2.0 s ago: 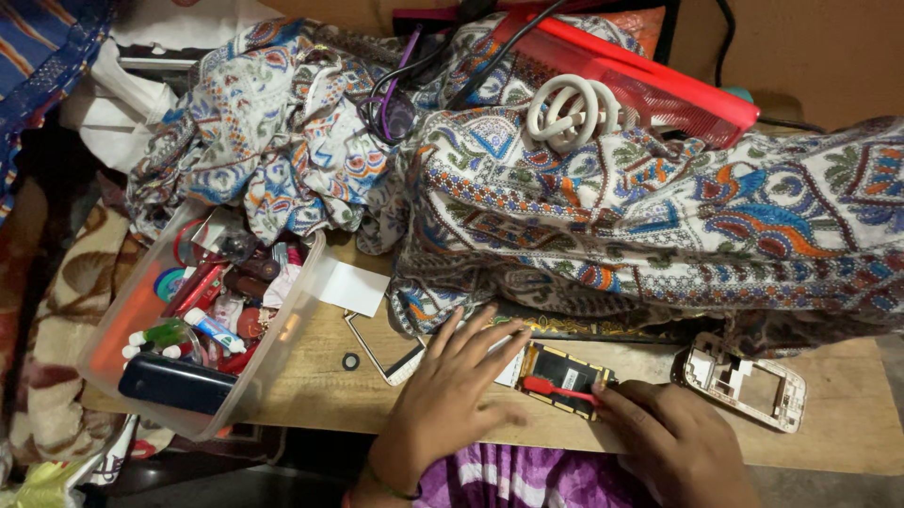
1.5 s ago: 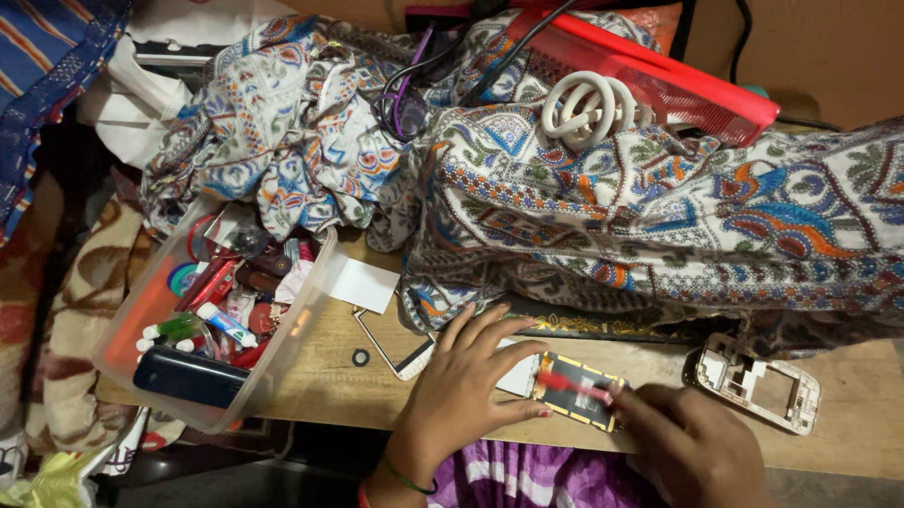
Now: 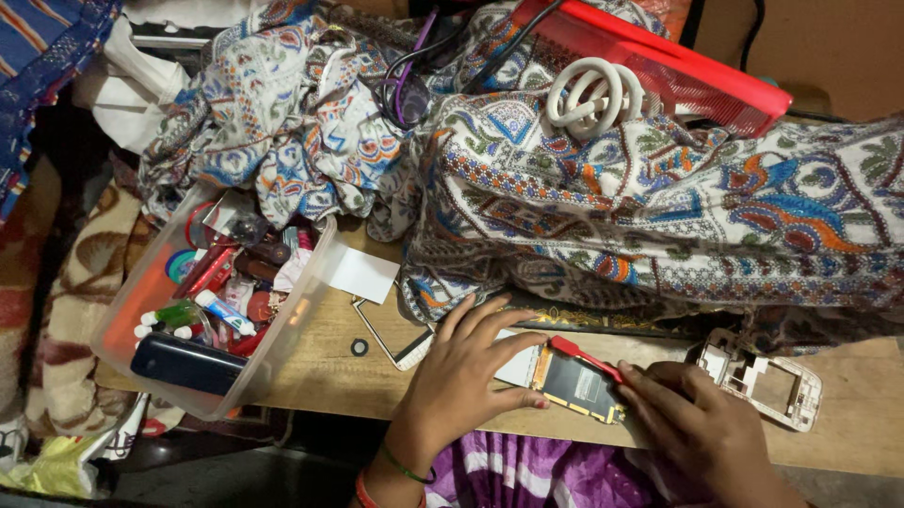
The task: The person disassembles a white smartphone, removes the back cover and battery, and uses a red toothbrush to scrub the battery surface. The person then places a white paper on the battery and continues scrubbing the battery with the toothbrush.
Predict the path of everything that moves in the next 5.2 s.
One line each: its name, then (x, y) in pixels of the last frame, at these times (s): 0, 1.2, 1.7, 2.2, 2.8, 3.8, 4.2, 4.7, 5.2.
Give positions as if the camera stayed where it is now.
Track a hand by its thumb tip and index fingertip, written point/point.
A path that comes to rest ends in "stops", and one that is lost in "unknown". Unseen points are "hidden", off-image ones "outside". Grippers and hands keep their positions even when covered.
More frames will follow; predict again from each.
red toothbrush: (599, 365) (585, 399) (591, 385) (597, 369) (577, 397) (592, 387) (577, 399) (577, 396) (586, 386)
right hand: (631, 420)/(618, 379) (611, 429)/(602, 399) (618, 416)/(605, 383) (621, 405)/(618, 373) (607, 426)/(602, 394) (620, 422)/(607, 388) (604, 427)/(601, 397) (606, 430)/(595, 407) (609, 416)/(600, 379)

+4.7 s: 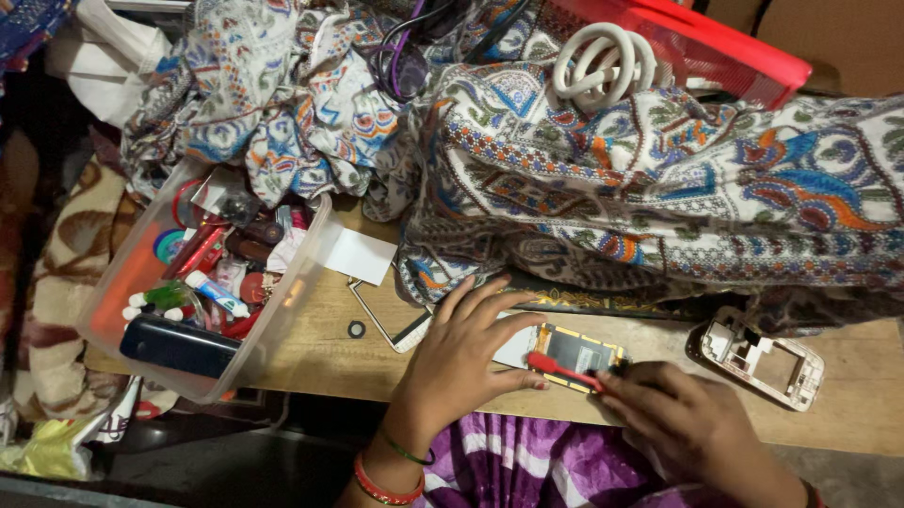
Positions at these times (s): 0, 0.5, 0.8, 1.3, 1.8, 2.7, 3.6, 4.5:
red toothbrush: (581, 378) (590, 368) (595, 348) (593, 353) (592, 353) (592, 351) (585, 367) (583, 371)
right hand: (610, 411)/(599, 388) (613, 397)/(605, 360) (621, 391)/(616, 358) (618, 391)/(617, 362) (623, 387)/(617, 356) (620, 389)/(612, 355) (614, 399)/(600, 372) (610, 395)/(601, 365)

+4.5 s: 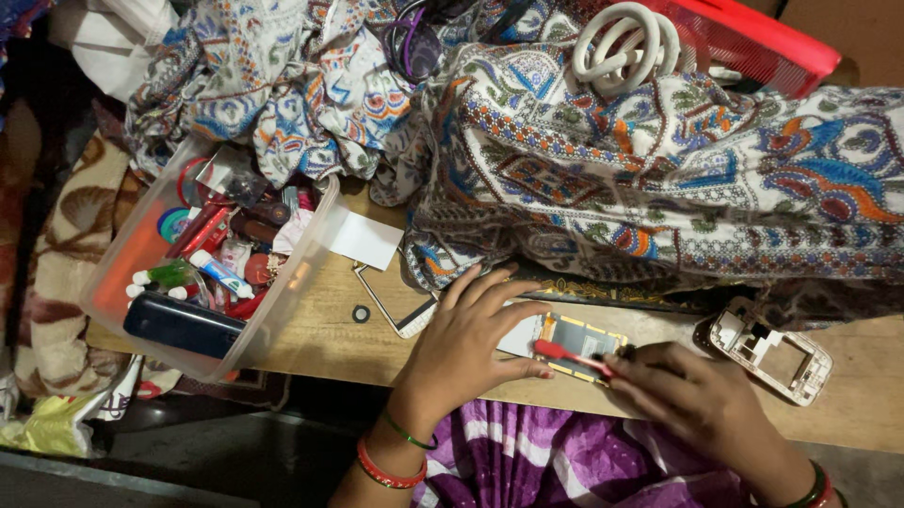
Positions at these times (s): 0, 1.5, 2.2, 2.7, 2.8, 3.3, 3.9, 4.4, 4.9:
red toothbrush: (588, 363) (596, 354) (590, 360) (597, 347) (597, 335) (597, 336) (584, 365) stops
right hand: (614, 388)/(606, 357) (619, 381)/(609, 353) (617, 390)/(607, 362) (621, 380)/(622, 348) (629, 371)/(624, 341) (627, 374)/(623, 344) (619, 394)/(609, 361) stops

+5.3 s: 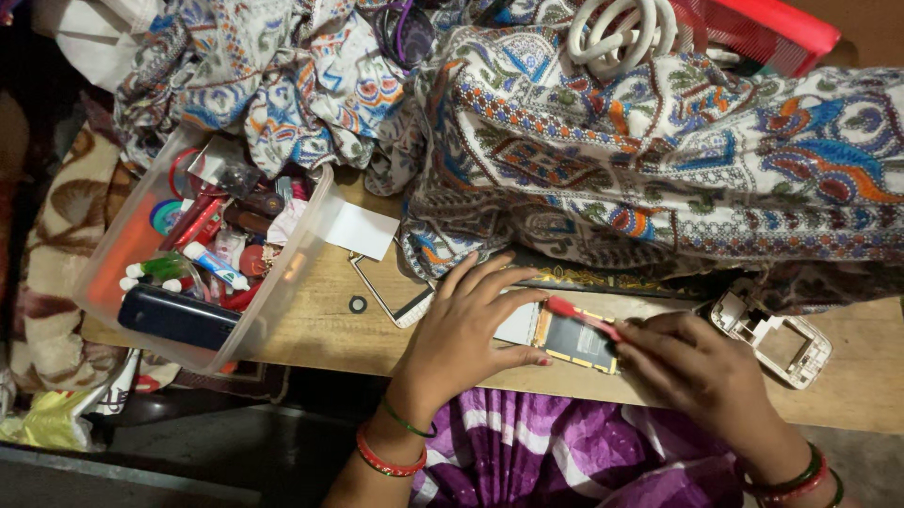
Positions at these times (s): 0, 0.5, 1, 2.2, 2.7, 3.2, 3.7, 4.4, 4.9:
red toothbrush: (597, 325) (596, 327) (601, 320) (586, 354) (587, 349) (584, 354) (583, 352) (594, 333) (595, 332)
right hand: (628, 362)/(623, 331) (627, 367)/(623, 332) (628, 357)/(627, 327) (617, 378)/(610, 348) (620, 379)/(610, 346) (618, 380)/(607, 348) (616, 378)/(606, 343) (622, 364)/(620, 338) (627, 369)/(621, 338)

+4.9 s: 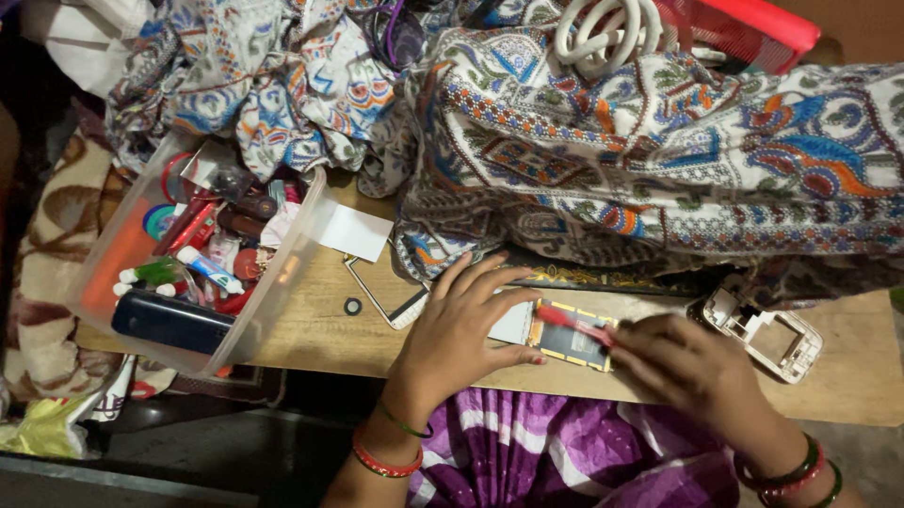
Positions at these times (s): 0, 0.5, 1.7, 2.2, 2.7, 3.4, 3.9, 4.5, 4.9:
red toothbrush: (590, 332) (590, 325) (581, 343) (577, 351) (637, 304) (653, 340) (629, 376) (630, 362) (630, 361)
left hand: (545, 363)/(535, 293) (543, 364)/(535, 292) (543, 367)/(536, 296) (543, 364)/(536, 295) (536, 351)/(531, 282) (559, 365)/(544, 281) (572, 362)/(559, 291) stops
right hand: (622, 368)/(616, 337) (621, 363)/(616, 331) (609, 371)/(601, 342) (611, 380)/(604, 350) (663, 341)/(660, 308) (671, 381)/(678, 351) (636, 414)/(647, 383) stops

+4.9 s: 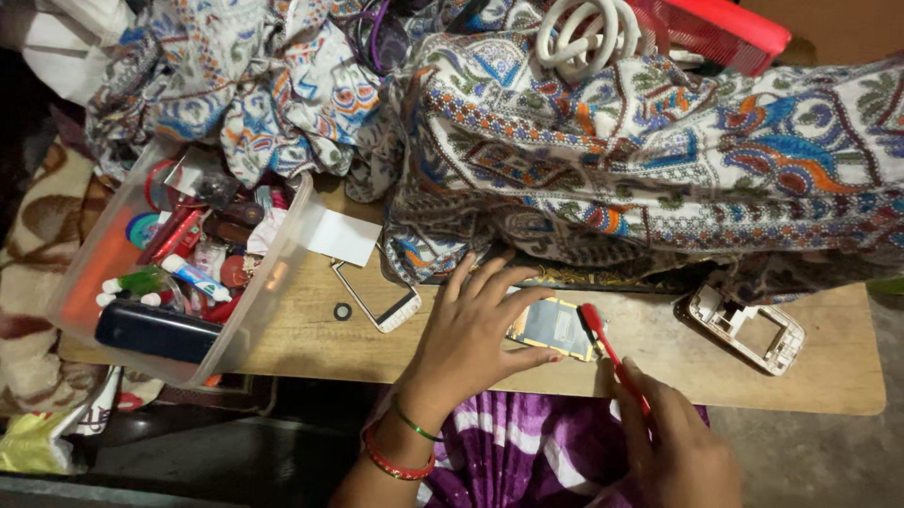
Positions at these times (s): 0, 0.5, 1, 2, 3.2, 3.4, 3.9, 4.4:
red toothbrush: (614, 357) (611, 373) (609, 371) (594, 369) (614, 345) (609, 348) stops
left hand: (557, 358)/(543, 293) (561, 360)/(546, 293) (556, 358)/(542, 289) (570, 352)/(540, 285) stops
right hand: (622, 411)/(631, 383) (618, 403)/(633, 382) (626, 415)/(632, 388) (604, 405)/(615, 376) (608, 381)/(624, 359) (606, 385)/(621, 366) stops

